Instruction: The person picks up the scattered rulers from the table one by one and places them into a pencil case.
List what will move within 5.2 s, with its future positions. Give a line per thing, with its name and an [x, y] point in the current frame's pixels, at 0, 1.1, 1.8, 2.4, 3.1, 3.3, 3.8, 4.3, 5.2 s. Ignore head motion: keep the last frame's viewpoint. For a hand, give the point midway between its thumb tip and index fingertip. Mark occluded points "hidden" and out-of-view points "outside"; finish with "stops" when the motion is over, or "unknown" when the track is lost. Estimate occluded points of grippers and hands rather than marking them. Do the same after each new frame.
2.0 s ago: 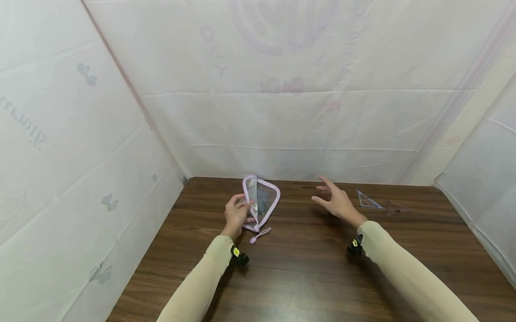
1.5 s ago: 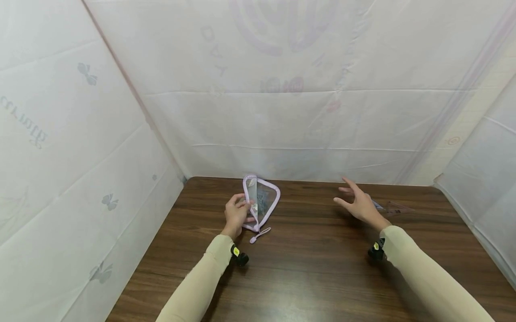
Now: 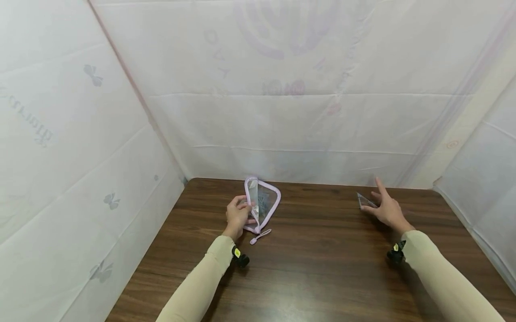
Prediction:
clear bluish triangle ruler: [365, 203] [366, 200] [365, 199] [365, 199] [364, 198] [364, 198] [362, 197] [357, 196] [344, 193]
right hand: [364, 192] [359, 197] [359, 197] [361, 196] [358, 193] [359, 193] [357, 192] [353, 191] [341, 187]

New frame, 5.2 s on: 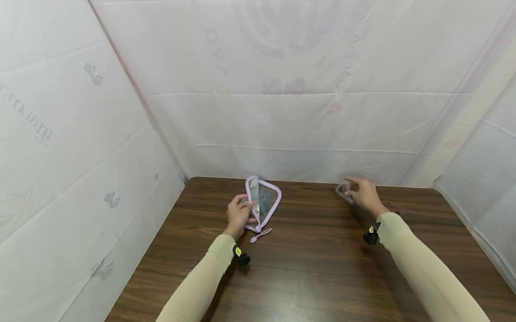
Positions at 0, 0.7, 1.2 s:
clear bluish triangle ruler: [344, 192] [328, 191] [316, 191]
right hand: [341, 186] [325, 184] [312, 184]

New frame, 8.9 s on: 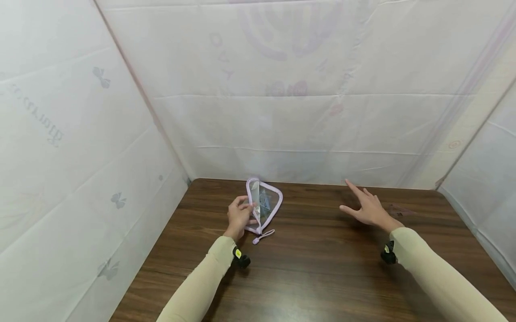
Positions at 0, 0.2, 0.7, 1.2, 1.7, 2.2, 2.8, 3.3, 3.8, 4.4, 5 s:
clear pinkish triangle ruler: [398, 212] [398, 212] [398, 212] [398, 212] [398, 212] [395, 211] [389, 210] [388, 210] [386, 208] [395, 204] [395, 204]
right hand: [338, 194] [349, 195] [374, 199] [390, 206] [392, 209] [396, 212] [394, 210] [385, 208] [385, 207] [389, 204] [389, 202]

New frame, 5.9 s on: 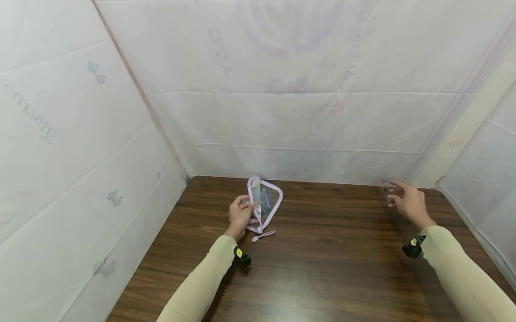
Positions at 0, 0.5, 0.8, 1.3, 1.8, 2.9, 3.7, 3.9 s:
clear pinkish triangle ruler: [388, 191] [385, 189] [383, 188] [376, 188] [364, 186] [337, 186] [311, 187] [305, 187]
right hand: [385, 189] [382, 187] [380, 187] [373, 186] [360, 185] [334, 186] [308, 186] [302, 186]

